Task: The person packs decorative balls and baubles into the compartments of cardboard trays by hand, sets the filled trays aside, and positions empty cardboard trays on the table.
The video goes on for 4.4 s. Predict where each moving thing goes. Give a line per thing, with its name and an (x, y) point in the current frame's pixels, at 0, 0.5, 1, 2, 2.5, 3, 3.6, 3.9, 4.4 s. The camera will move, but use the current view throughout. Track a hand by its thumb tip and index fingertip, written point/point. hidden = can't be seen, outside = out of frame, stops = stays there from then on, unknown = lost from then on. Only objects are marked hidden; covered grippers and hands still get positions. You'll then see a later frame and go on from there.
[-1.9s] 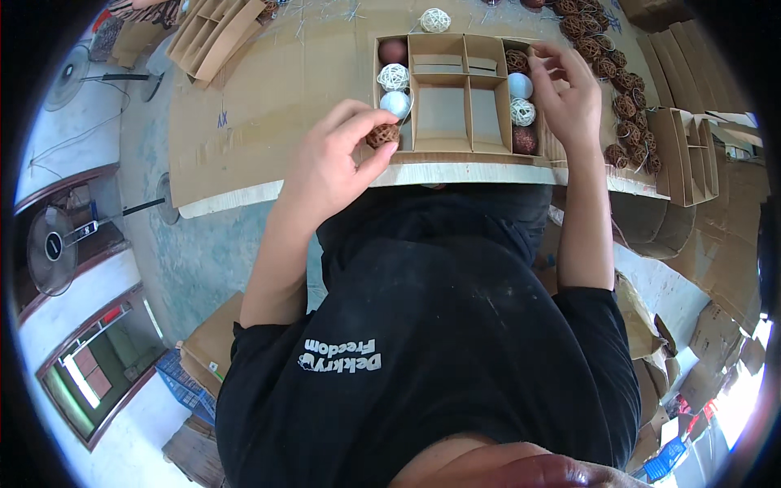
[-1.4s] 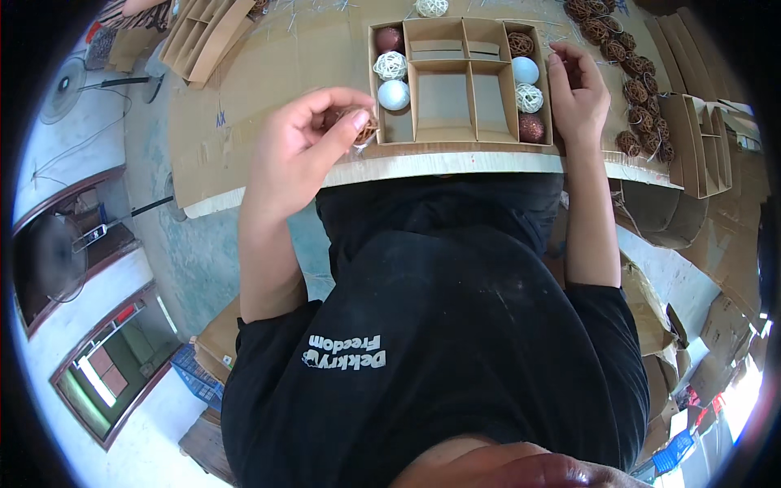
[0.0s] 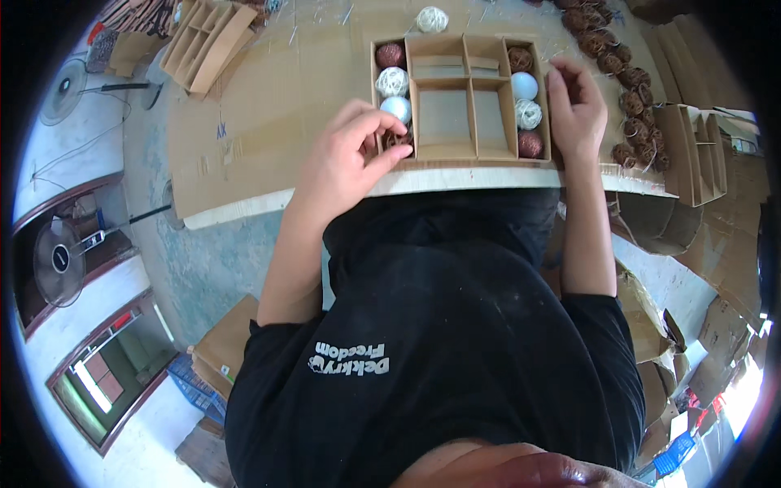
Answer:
cardboard divider tray: (460, 100) (439, 83) outside outside stops
cardboard divider tray: (698, 155) (698, 155) (698, 155) (702, 156) (703, 156) (462, 122) (423, 117) (443, 111) (442, 115)
brown rattan ball: (395, 140) (373, 135) hidden hidden hidden hidden hidden hidden hidden
left hand: (400, 148)/(393, 130) (351, 131)/(338, 83) (317, 114)/(325, 112) (285, 108)/(290, 103) (315, 107)/(323, 104) (163, 377)/(117, 352) (191, 333)/(89, 387) (223, 155)/(63, 193) (446, 98)/(437, 83)
right hand: (548, 72)/(551, 64) (533, 85)/(529, 82) outside (654, 62)/(660, 64) (710, 204)/(714, 196) (510, 190)/(510, 182) (455, 180)/(452, 170) (466, 172)/(459, 168) (455, 173)/(458, 167)

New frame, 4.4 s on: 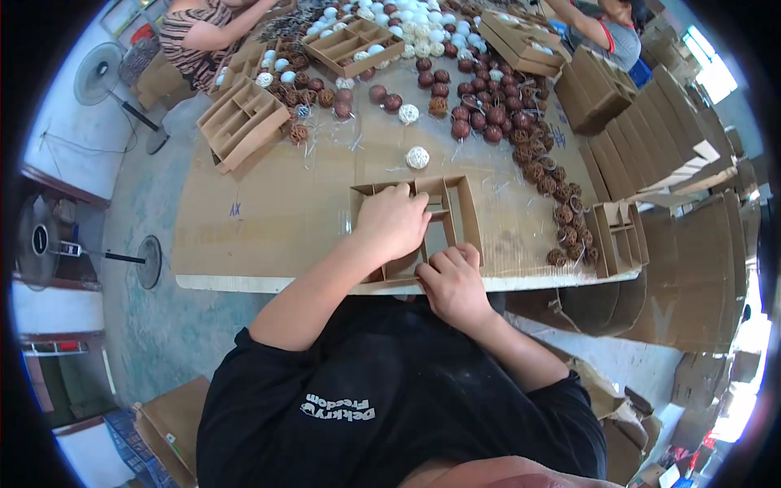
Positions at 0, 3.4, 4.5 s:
left hand: (423, 218)/(417, 205) (257, 235)/(257, 211) (329, 217)/(320, 216)

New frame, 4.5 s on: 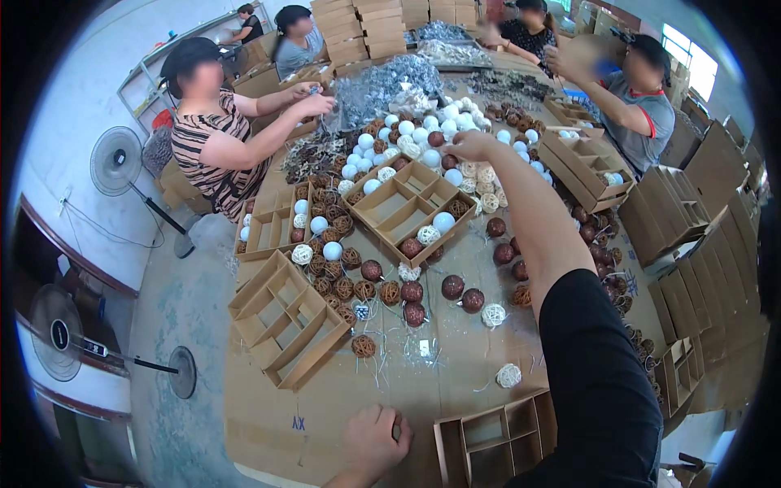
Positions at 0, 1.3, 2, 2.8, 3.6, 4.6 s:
dark red glitter bauble: hidden (559, 373) (554, 452) (549, 462) (559, 477) (559, 477)
dark red glitter bauble: hidden (471, 319) (476, 311) (440, 415) (449, 414) (465, 415)
white rattan ball: (509, 376) (509, 376) (509, 376) (509, 376) (509, 376) (555, 444)
white rattan ball: (493, 316) (493, 316) (493, 316) (493, 316) (493, 316) (461, 449)
left hand: (404, 420)/(396, 422) (407, 368)/(402, 364) (485, 320)/(467, 303) (452, 422)/(447, 410) (452, 421)/(448, 410) (460, 444)/(458, 425)
right hand: (441, 152)/(455, 139) (548, 331)/(553, 323) (529, 452)/(535, 423) (528, 469)/(540, 448) (555, 431)/(568, 415) (536, 439)/(557, 427)

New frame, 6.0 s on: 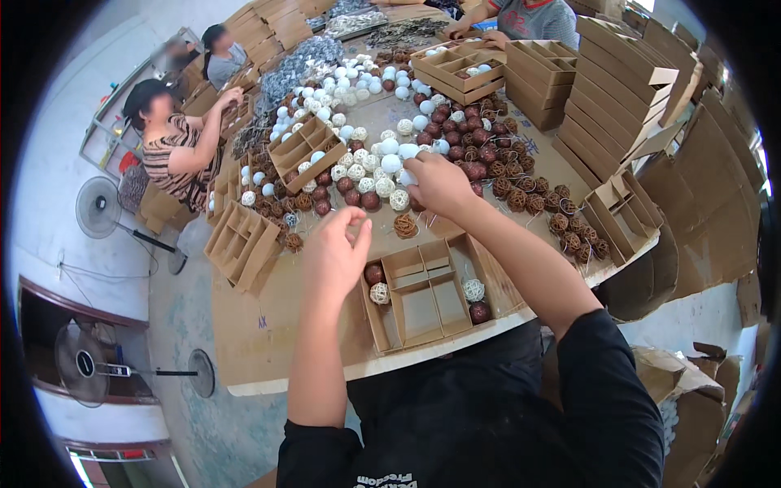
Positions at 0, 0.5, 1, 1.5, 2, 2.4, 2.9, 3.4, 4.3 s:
smooth white bauble: (409, 176) (465, 275) (464, 276) (465, 275) (454, 269) stops
smooth white bauble: hidden hidden hidden (366, 167) (367, 316) (371, 308) (375, 312) (380, 323) (380, 323)
dark red glitter bauble: hidden hidden hidden (483, 274) (489, 275) (487, 274) (488, 277) (488, 263) (476, 222)
left hand: (369, 223)/(363, 219) (393, 176)/(383, 156) (388, 170)/(383, 158) (365, 182)/(358, 159) (368, 333)/(367, 305) (358, 325)/(378, 311) (377, 326)/(377, 309) (390, 337)/(386, 318) (361, 318)/(356, 299)
right hand: (415, 186)/(414, 167) (457, 281)/(469, 262) (466, 269)/(467, 263) (469, 269)/(469, 264) (472, 268)/(472, 262) (471, 269)/(472, 263) (467, 276)/(470, 266) (463, 273)/(462, 252) (530, 192)/(537, 182)

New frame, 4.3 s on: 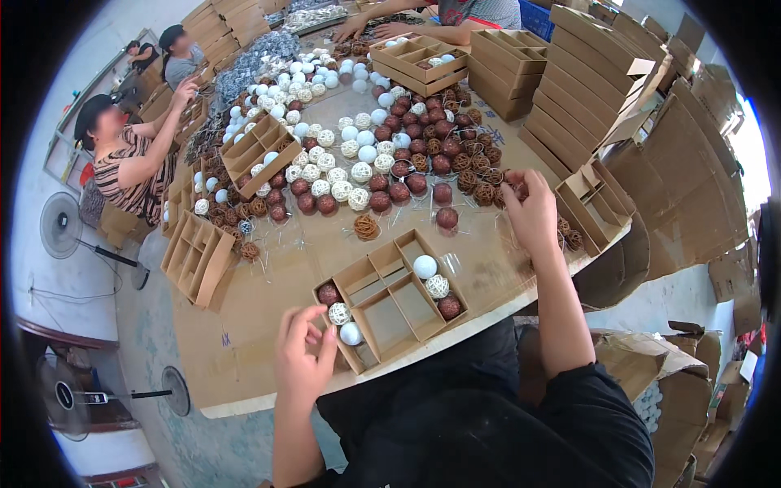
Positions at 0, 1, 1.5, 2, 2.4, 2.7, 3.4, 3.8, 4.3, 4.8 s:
cardboard divider tray: (389, 300) (389, 300) (389, 300) (389, 300) (389, 300) (389, 300) (389, 300) (389, 300) (390, 279) (420, 77)
light brown rattan ball: (366, 227) (339, 325) (353, 356) (358, 355) (367, 355) (366, 353) (364, 359) (360, 358) (355, 335) hidden
brown rattan ball: (515, 192) (433, 227) (431, 218) (427, 234) (419, 241) (418, 244) (413, 248) (417, 236) (421, 222) hidden
left hand: (332, 328)/(324, 309) (332, 339)/(324, 312) (357, 370)/(335, 355) (364, 367)/(354, 349) (377, 365)/(368, 347) (378, 359)/(368, 348) (377, 360)/(370, 353) (374, 358)/(365, 351) (325, 336)/(310, 311) (317, 314)/(318, 311)
right hand: (504, 186)/(510, 175) (436, 235)/(432, 215) (430, 216)/(424, 205) (421, 238)/(423, 218) (414, 247)/(416, 228) (414, 249)/(414, 230) (410, 245)/(411, 236) (415, 256)/(415, 244) (458, 246)/(464, 253) (441, 90)/(447, 99)

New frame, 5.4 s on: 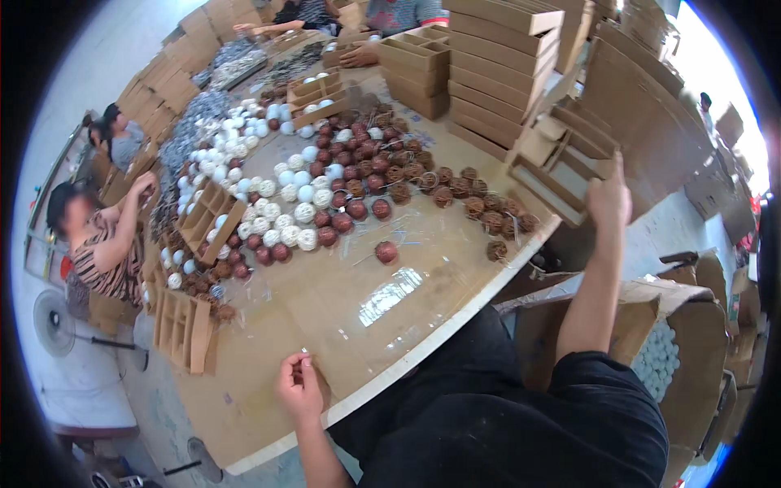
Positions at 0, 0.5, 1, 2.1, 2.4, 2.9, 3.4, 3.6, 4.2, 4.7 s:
cardboard divider tray: (564, 159) (392, 336) (379, 340) stops
left hand: (305, 359)/(306, 357) (367, 382)/(353, 369) (395, 398)/(369, 378) (390, 390)/(371, 378) unknown
right hand: (599, 182)/(617, 151) (423, 298)/(393, 285) (395, 308)/(382, 303) (390, 301)/(366, 302) stops

